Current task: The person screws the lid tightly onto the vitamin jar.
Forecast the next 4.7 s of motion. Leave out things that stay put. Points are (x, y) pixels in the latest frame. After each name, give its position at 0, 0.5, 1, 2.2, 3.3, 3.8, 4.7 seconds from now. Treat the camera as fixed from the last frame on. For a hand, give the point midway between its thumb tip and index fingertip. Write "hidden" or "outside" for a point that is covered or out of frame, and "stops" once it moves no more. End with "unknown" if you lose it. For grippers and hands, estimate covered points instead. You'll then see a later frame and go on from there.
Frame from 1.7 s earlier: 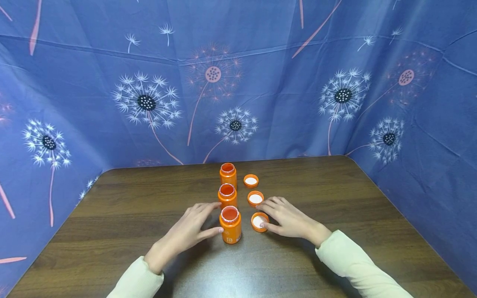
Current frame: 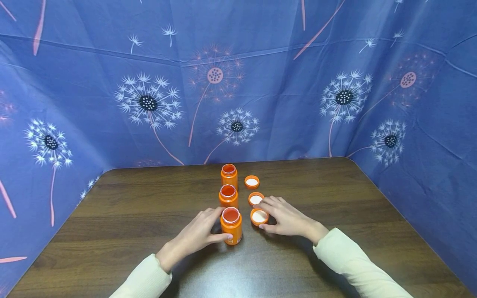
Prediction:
orange jar lid with white lining: (259, 217) (258, 208) (255, 202) (246, 205) (235, 210) (233, 212) (231, 214)
right hand: (262, 219) (260, 210) (257, 205) (249, 209) (240, 213) (236, 216) (235, 220)

